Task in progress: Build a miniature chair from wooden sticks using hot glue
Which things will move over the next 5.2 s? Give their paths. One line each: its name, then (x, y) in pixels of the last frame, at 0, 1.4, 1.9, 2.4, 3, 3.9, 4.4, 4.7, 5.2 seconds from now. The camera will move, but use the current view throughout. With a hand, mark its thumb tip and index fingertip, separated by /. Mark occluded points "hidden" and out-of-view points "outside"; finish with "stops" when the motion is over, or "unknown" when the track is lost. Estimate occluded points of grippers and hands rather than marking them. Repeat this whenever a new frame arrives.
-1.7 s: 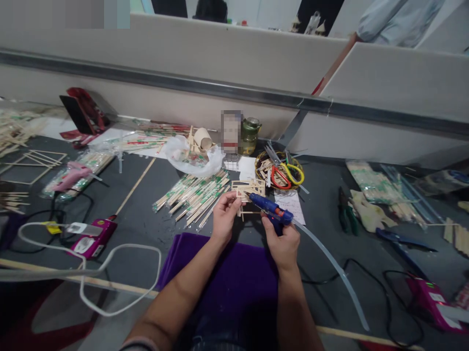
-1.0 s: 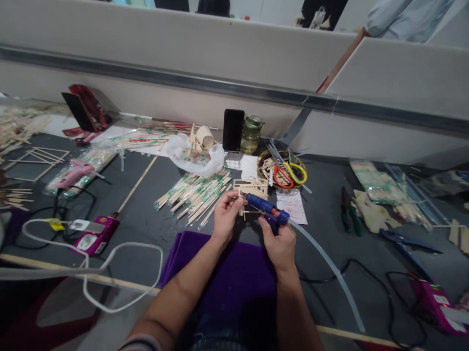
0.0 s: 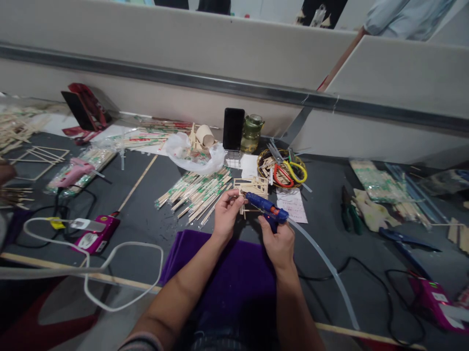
blue hot glue gun: (267, 208) (268, 208) (269, 209) (299, 208) (297, 208) (296, 208) (296, 208) (307, 209) (307, 209)
right hand: (261, 217)/(263, 212) (262, 217)/(264, 212) (262, 216)/(263, 213) (288, 215)/(294, 213) (285, 216)/(289, 216) (285, 216)/(289, 217) (285, 216)/(289, 216) (292, 214)/(292, 216) (299, 211)/(300, 220)

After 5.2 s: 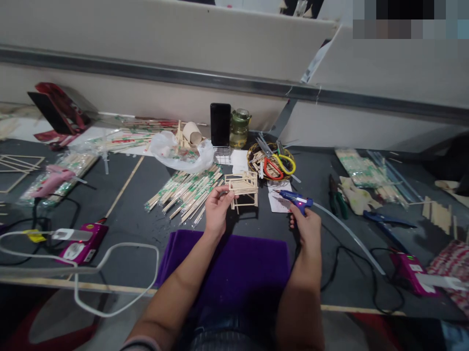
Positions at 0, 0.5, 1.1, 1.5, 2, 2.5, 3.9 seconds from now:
short wooden stick: hidden hidden (241, 221) (255, 185) (239, 181) stops
right hand: (289, 202)/(291, 211) (282, 206)/(281, 207) (251, 224)/(249, 228) (265, 185)/(259, 185) (244, 182)/(240, 182) stops

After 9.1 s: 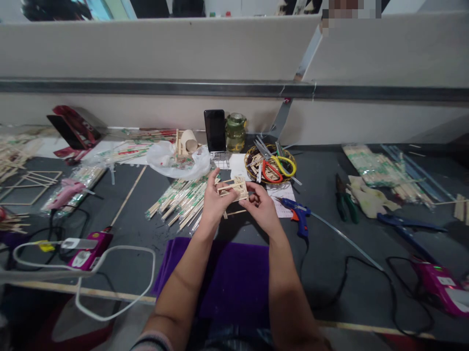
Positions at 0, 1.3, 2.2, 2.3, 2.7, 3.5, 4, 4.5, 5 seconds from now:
left hand: (239, 191)/(221, 168) (230, 195)/(214, 176) (230, 194)/(214, 176) (231, 195)/(214, 176) (230, 194)/(214, 175) (231, 203)/(225, 193) (227, 192)/(224, 189) stops

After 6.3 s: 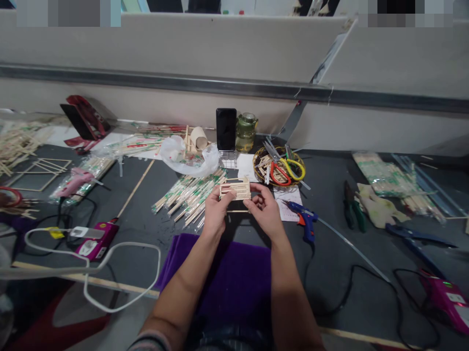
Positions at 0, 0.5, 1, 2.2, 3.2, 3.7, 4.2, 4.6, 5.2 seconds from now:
right hand: (244, 200)/(247, 185) (244, 200)/(248, 186) (245, 200)/(248, 185) (245, 200)/(248, 185) (246, 199)/(249, 185) (244, 200)/(248, 185) (244, 200)/(247, 186) (246, 199)/(249, 185) (290, 185)/(289, 182)

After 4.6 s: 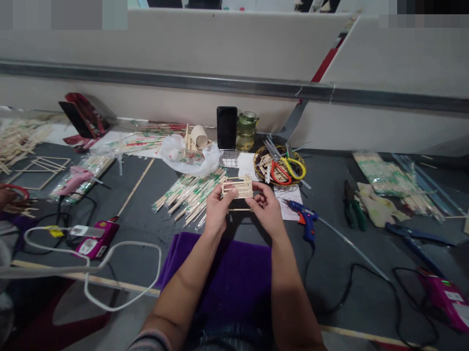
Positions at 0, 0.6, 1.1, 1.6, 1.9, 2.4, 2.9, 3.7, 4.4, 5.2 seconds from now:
short wooden stick: hidden hidden hidden (271, 163) (236, 182) (231, 185) stops
right hand: (246, 198)/(249, 184) (291, 184)/(290, 181) (281, 173)/(279, 176) (273, 161)/(271, 162) (239, 182)/(234, 182) (234, 186)/(227, 185) (235, 184)/(229, 185) (234, 185)/(230, 188) (234, 186)/(230, 186) (238, 191)/(226, 183)

